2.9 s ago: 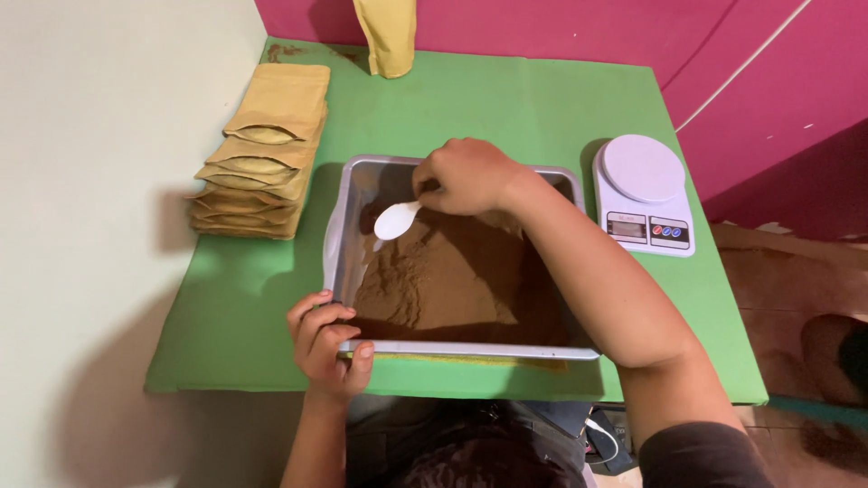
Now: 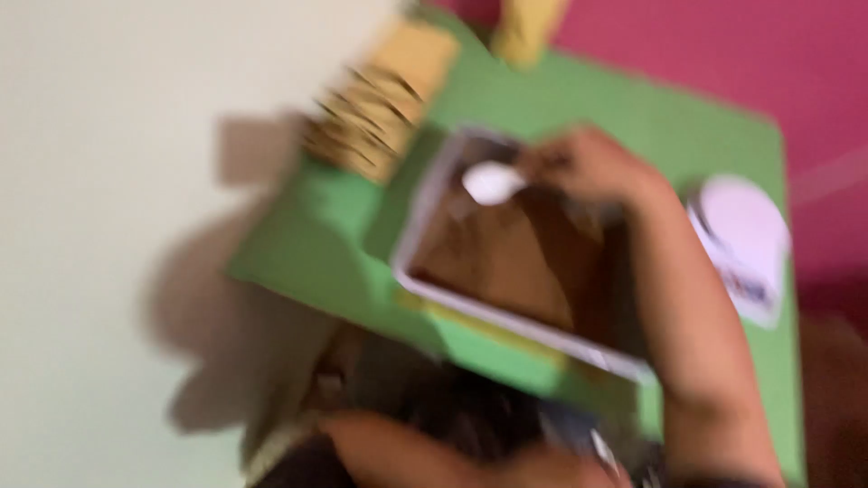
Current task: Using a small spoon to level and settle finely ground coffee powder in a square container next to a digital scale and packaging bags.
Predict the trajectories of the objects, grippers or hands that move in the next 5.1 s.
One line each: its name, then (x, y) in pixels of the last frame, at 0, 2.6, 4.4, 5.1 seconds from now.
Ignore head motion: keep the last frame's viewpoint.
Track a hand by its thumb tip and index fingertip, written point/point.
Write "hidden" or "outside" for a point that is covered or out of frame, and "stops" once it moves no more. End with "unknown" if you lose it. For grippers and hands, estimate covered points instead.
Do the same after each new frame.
small white plastic spoon: (513, 179) (499, 202) (516, 208) (514, 199)
right hand: (533, 177)/(525, 178) (520, 200)/(507, 195) (527, 207)/(515, 199) (533, 198)/(518, 189)

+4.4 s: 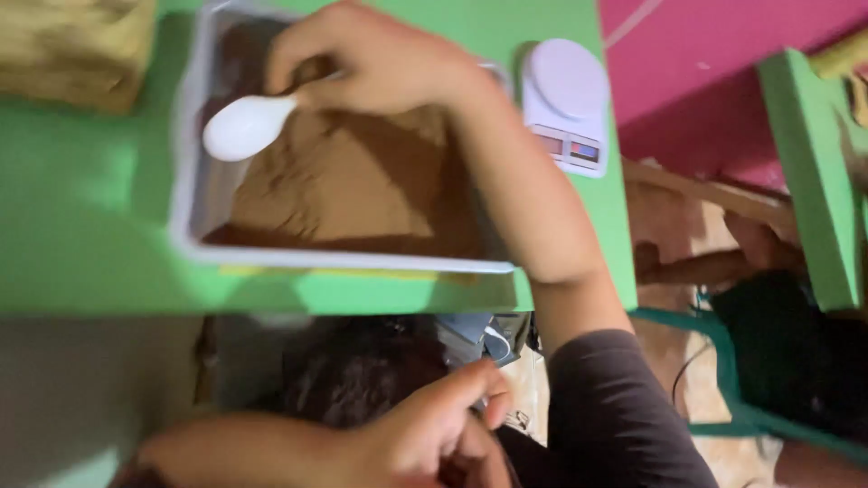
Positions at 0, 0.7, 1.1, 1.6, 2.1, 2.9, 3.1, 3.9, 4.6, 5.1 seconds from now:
small white plastic spoon: (282, 108) (276, 96) (287, 91) (301, 88) (331, 131) (326, 136) (336, 104) (350, 117) (356, 110) (314, 103)
left hand: outside/(494, 431) outside unknown
right hand: (297, 103)/(274, 96) (301, 89)/(274, 80) (315, 75)/(288, 72) (326, 77)/(311, 75) (340, 115)/(327, 128) (361, 100)/(348, 114) (372, 84)/(364, 91) (389, 92)/(361, 112) (385, 86)/(366, 96) (333, 85)/(334, 85)

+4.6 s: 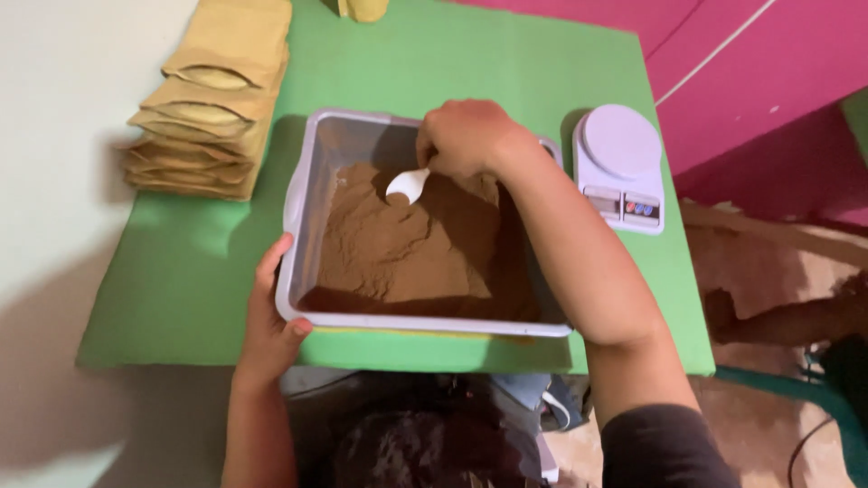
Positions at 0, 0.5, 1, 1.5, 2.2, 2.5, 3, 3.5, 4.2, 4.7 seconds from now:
small white plastic spoon: (419, 178) (385, 173) (388, 169) (388, 169) (388, 169) (388, 169) (380, 183) (386, 183) (406, 168) (497, 168)
right hand: (444, 158)/(427, 166) (401, 159)/(402, 158) (443, 224)/(454, 215) (460, 170)/(457, 177) (468, 176)/(473, 183) (429, 164)/(431, 165) (390, 159)/(373, 159) (394, 170)/(383, 158) (423, 164)/(412, 166) (515, 154)/(522, 163)

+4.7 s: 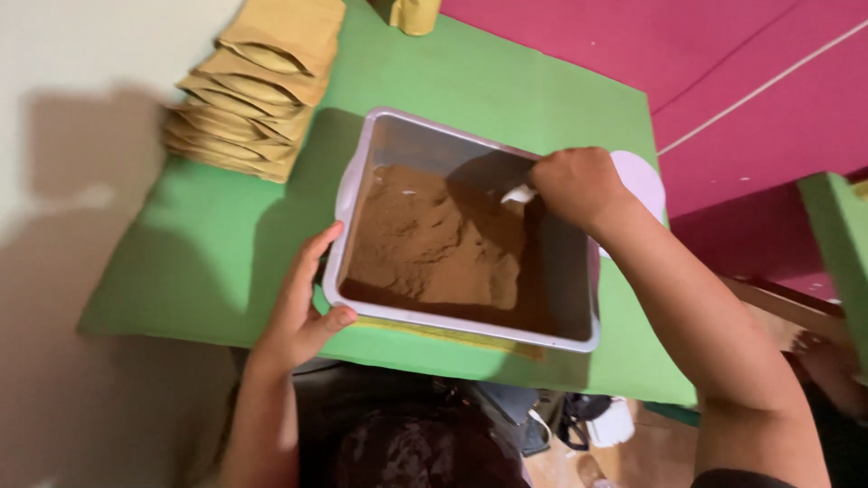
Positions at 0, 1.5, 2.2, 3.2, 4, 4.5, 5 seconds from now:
small white plastic spoon: (525, 192) (546, 209) (499, 202) (486, 259) (476, 217) (433, 198) (443, 202)
left hand: (359, 317)/(336, 229) (362, 310)/(340, 225) (365, 312)/(341, 227) (361, 312)/(338, 226) (362, 312)/(339, 225) (344, 313)/(334, 227) (390, 237)/(387, 231)
right hand: (546, 182)/(550, 191) (555, 209)/(554, 205) (517, 202)/(513, 199) (490, 258)/(491, 261) (479, 211)/(481, 207) (454, 185)/(455, 189) (453, 199)/(443, 195)

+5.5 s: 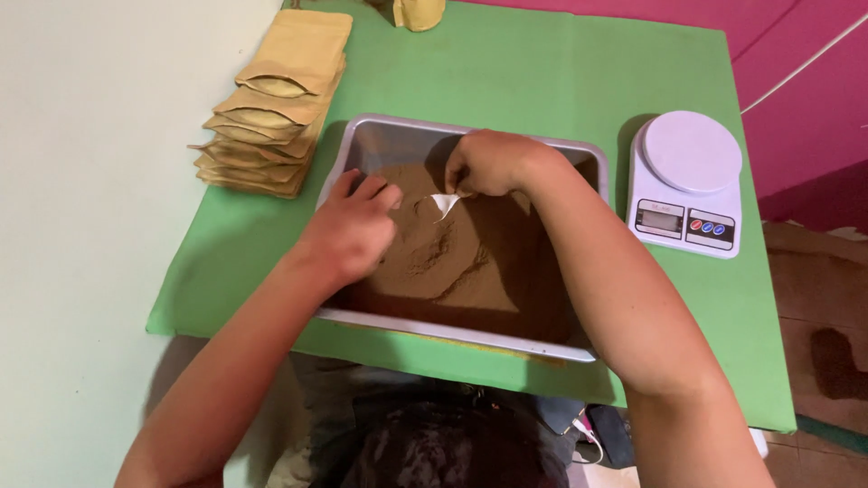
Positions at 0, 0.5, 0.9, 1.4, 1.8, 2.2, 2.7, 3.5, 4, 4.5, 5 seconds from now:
small white plastic spoon: (452, 201) (450, 201) (449, 201) (452, 198) (448, 199) (453, 197) (453, 197) (432, 164) (405, 216) (395, 198) (403, 192)
left hand: (381, 243)/(374, 239) (391, 250)/(378, 249) (401, 239)/(399, 234) (431, 241)/(425, 239) (434, 217)/(416, 231) (439, 250)/(443, 246) (444, 237)/(425, 240) (381, 189)/(375, 204) (329, 296)/(349, 265) (330, 303)/(298, 257) (328, 309)/(298, 264)
right hand: (459, 195)/(449, 193) (459, 196)/(447, 195) (456, 197)/(443, 193) (454, 196)/(441, 189) (455, 196)/(440, 187) (456, 195)/(440, 188) (457, 196)/(439, 184) (450, 163)/(450, 158) (413, 206)/(410, 202) (406, 197)/(401, 192) (416, 191)/(409, 184)

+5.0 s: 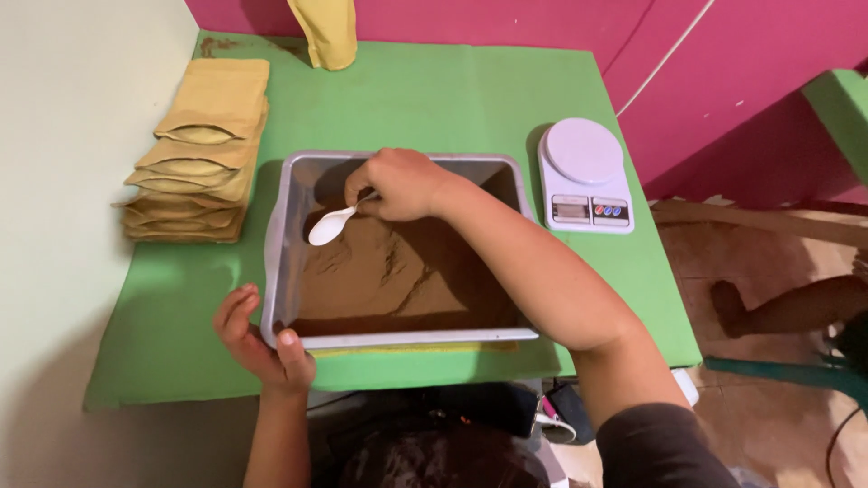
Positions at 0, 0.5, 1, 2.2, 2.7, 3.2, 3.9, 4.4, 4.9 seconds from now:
small white plastic spoon: (347, 214) (347, 209) (348, 208) (428, 196) (373, 192) (355, 204) (337, 252) (359, 202) (352, 197)
left hand: (292, 335)/(254, 297) (287, 330)/(267, 298) (288, 340)/(280, 310) (300, 354)/(288, 344) (260, 169)/(258, 184) (229, 171)/(270, 179) (246, 180)/(287, 195) (268, 172)/(285, 194) (276, 172)/(294, 188)
right hand: (360, 211)/(352, 206) (368, 201)/(353, 207) (368, 202)/(355, 207) (451, 186)/(453, 195) (386, 189)/(383, 184) (364, 203)/(364, 198) (356, 231)/(365, 236) (372, 197)/(369, 194) (368, 192)/(357, 192)

